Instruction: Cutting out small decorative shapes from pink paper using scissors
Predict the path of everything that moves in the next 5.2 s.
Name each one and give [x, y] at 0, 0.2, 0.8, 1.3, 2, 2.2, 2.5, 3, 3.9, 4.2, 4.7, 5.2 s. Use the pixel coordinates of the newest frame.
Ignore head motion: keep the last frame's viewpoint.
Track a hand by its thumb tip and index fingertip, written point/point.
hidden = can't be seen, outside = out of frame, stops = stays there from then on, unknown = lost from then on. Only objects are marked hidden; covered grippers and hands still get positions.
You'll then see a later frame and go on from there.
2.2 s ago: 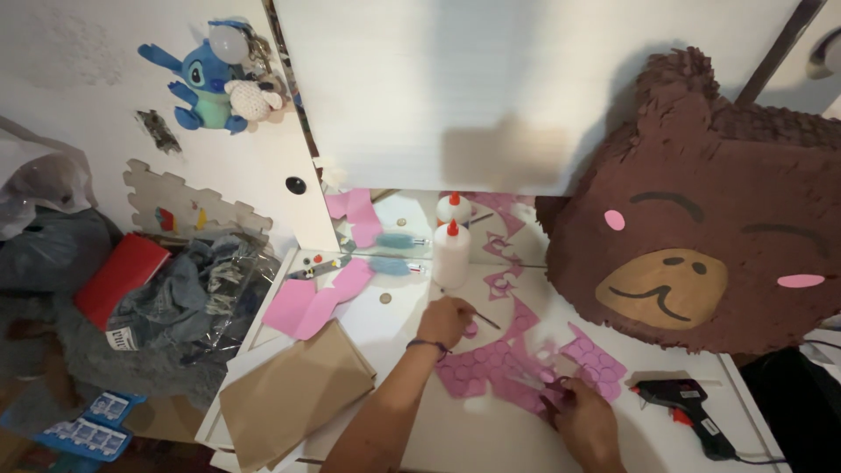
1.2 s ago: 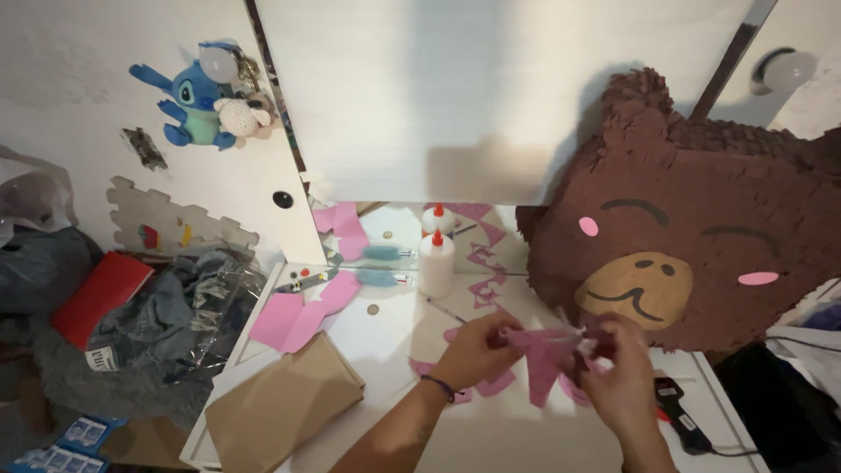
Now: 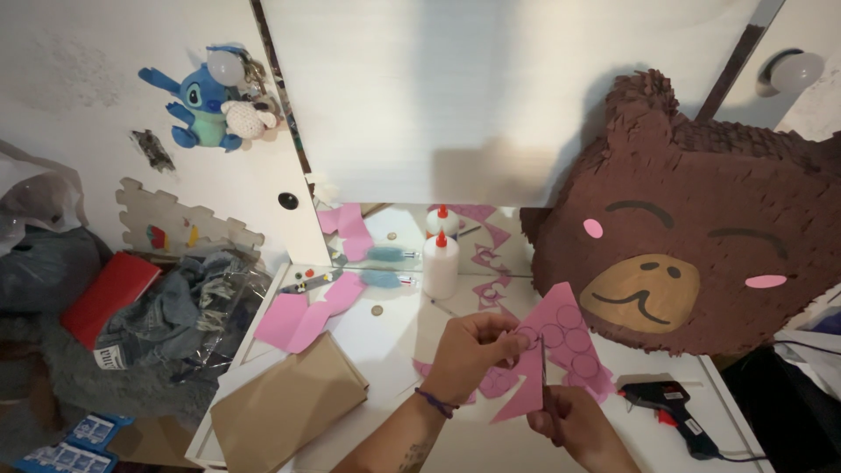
scissors: [544, 381] [544, 384] [545, 384] [543, 383] [540, 384] [540, 381] [540, 380] [541, 376] [538, 397] [538, 395] [531, 378] [529, 381]
pink paper piece with traced circles: [552, 344] [552, 346] [550, 348] [549, 351] [547, 357] [539, 360] [534, 362] [540, 356] [527, 357] [525, 357] [534, 360] [535, 358]
left hand: [528, 340]/[526, 339] [529, 341]/[527, 337] [527, 346]/[524, 337] [526, 349]/[521, 340] [525, 350]/[524, 340] [525, 348]/[522, 338] [522, 343]/[520, 336] [525, 347]/[515, 363] [513, 345]/[482, 360] [504, 344]/[472, 352] [512, 347]/[482, 359] [510, 346]/[481, 356]
right hand: [530, 417]/[546, 422] [526, 416]/[539, 426] [525, 413]/[536, 424] [530, 416]/[533, 421] [530, 410]/[536, 422] [534, 418]/[539, 426] [535, 417]/[537, 413] [540, 422]/[537, 427] [531, 416]/[566, 462] [539, 423]/[542, 469] [525, 400]/[513, 426] [524, 407]/[523, 430]

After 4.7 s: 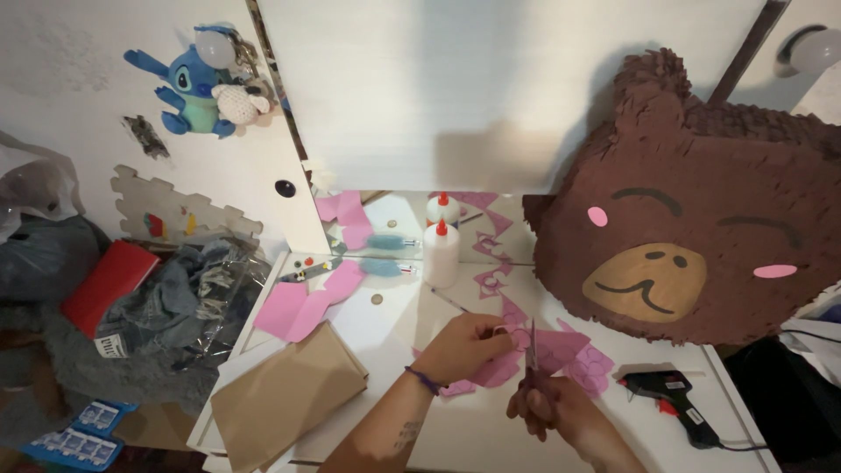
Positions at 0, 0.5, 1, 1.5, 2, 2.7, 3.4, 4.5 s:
pink paper piece with traced circles: [536, 349] [537, 348] [536, 347] [533, 345] [536, 340] [527, 329] stops
left hand: [514, 337]/[483, 350] [512, 336]/[482, 346] [509, 333]/[494, 341] [511, 327]/[500, 304] [511, 350]/[515, 366] [519, 331]/[515, 359] [517, 324]/[493, 355] [522, 327]/[502, 357]
right hand: [526, 390]/[514, 415] [525, 396]/[523, 418] [528, 404]/[535, 421] [525, 388]/[533, 423] [544, 405]/[533, 412] [533, 399]/[532, 391] [542, 400]/[540, 393] [534, 412]/[531, 419]

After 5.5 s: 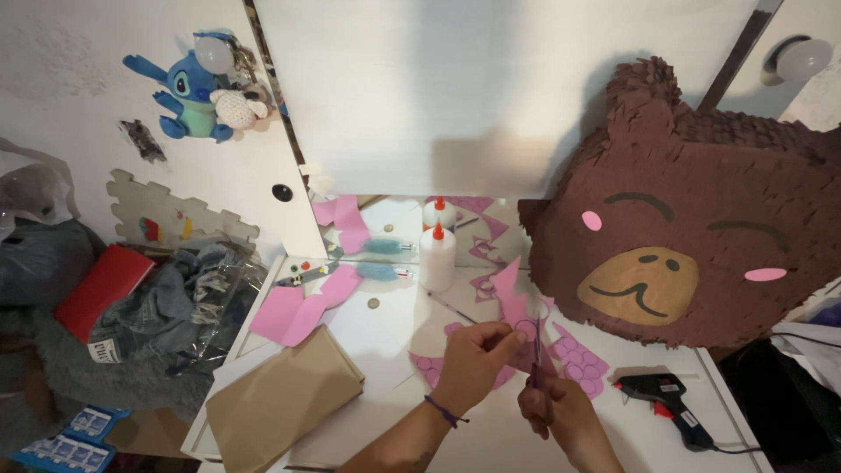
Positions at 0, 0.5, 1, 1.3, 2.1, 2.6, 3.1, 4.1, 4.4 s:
pink paper piece with traced circles: [520, 325] [524, 323] [526, 329] [528, 328] [533, 329] [532, 327] [535, 326] [542, 333] [543, 335]
left hand: [524, 334]/[519, 354] [519, 329]/[499, 353] [518, 334]/[500, 351] [521, 331]/[521, 335] [523, 335]/[527, 318] [522, 332]/[521, 311] [521, 330]/[514, 312] [530, 338]/[526, 358] [527, 334]/[529, 350]

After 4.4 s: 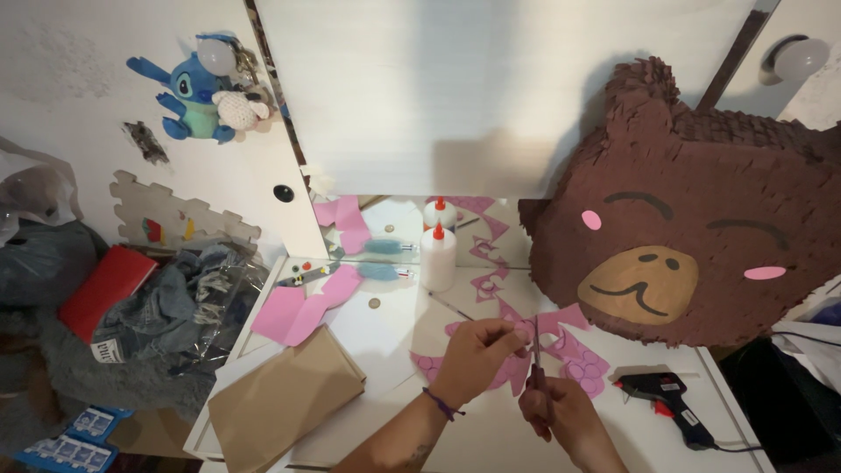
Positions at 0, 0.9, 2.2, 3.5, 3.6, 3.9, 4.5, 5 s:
scissors: [537, 365] [537, 366] [534, 372] [536, 375] [538, 378] [544, 388] [525, 381] [583, 341]
pink paper piece with traced circles: [541, 334] [544, 345] [535, 353] [533, 357] [534, 356] [511, 384] [510, 370] [525, 355]
small pink paper circle: hidden hidden [516, 336] [485, 311] [460, 305] [453, 327] stops
left hand: [525, 333]/[528, 349] [521, 339]/[512, 359] [512, 330]/[511, 346] [484, 306]/[488, 316] [449, 305]/[457, 307] [453, 325]/[446, 327] [504, 383]/[504, 371] [504, 324]/[512, 324]
right hand: [526, 396]/[533, 416] [527, 396]/[531, 410] [528, 409]/[535, 421] [530, 392]/[527, 407] [530, 398]/[537, 413] [540, 410]/[543, 425] [515, 398]/[536, 369] [574, 341]/[581, 337]

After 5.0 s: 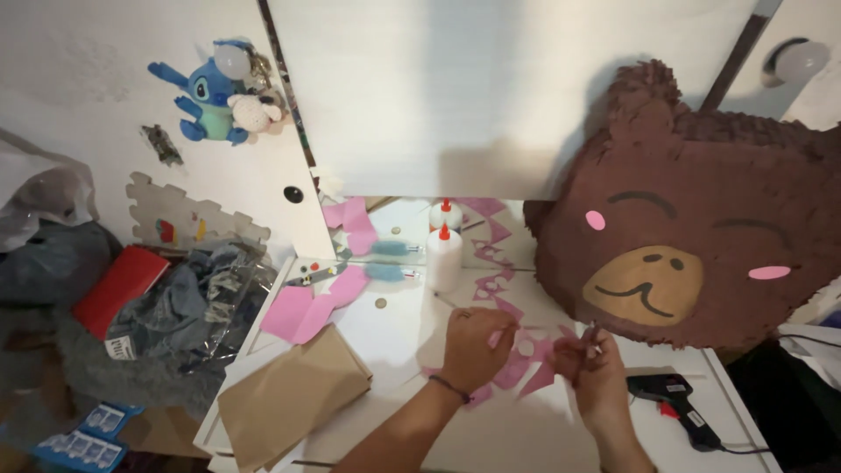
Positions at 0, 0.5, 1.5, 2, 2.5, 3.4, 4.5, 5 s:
scissors: [589, 344] [591, 338] [589, 327] [600, 347] [555, 356] [575, 345] [532, 382] [538, 378]
pink paper piece with traced circles: [530, 357] [527, 343] [550, 355] [501, 339] [453, 338] [465, 308] [516, 334] [519, 333]
jagged pink paper scrap: hidden hidden hidden [567, 383] [532, 410] hidden hidden hidden
left hand: [508, 326]/[516, 326] [499, 326]/[512, 316] [531, 356]/[529, 353] [493, 332]/[500, 331] [446, 351]/[454, 351] [471, 327]/[447, 280] [517, 349]/[507, 319] [525, 348]/[521, 325]
right hand: [580, 344]/[586, 341] [591, 327]/[589, 328] [578, 358]/[572, 327] [592, 328]/[579, 336] [563, 339]/[549, 362] [534, 397]/[551, 339] [503, 410]/[510, 417] [508, 402]/[510, 410]

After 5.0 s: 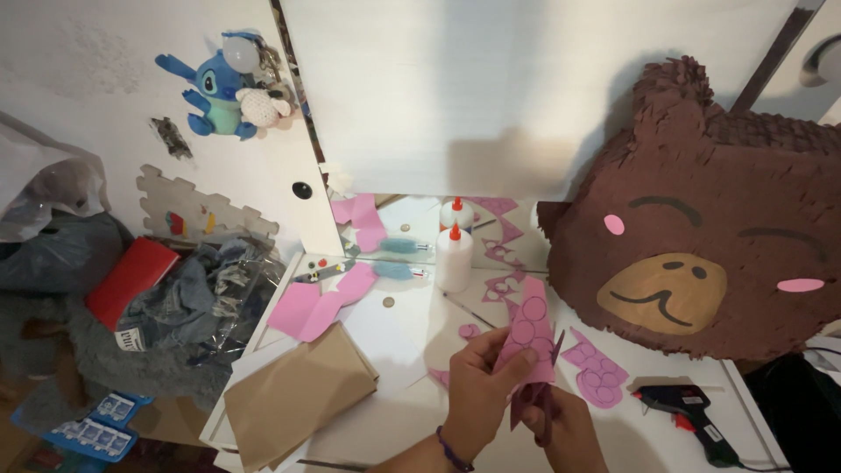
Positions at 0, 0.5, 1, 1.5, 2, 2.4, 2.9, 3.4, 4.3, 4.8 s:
left hand: [534, 353]/[531, 328] [535, 356]/[528, 332] [532, 352]/[519, 313] [525, 346]/[514, 311] [523, 351]/[525, 378] [521, 354]/[491, 385] [516, 345]/[501, 375] [513, 344]/[491, 374] [509, 335]/[495, 365] [509, 337]/[499, 365]
right hand: [515, 406]/[516, 413] [534, 423]/[524, 419] [528, 422]/[521, 426] [535, 431]/[535, 432] [536, 426]/[535, 424] [533, 424]/[535, 429] [524, 420]/[533, 431] [534, 427]/[524, 423] [533, 429]/[528, 431] [526, 425]/[534, 432]

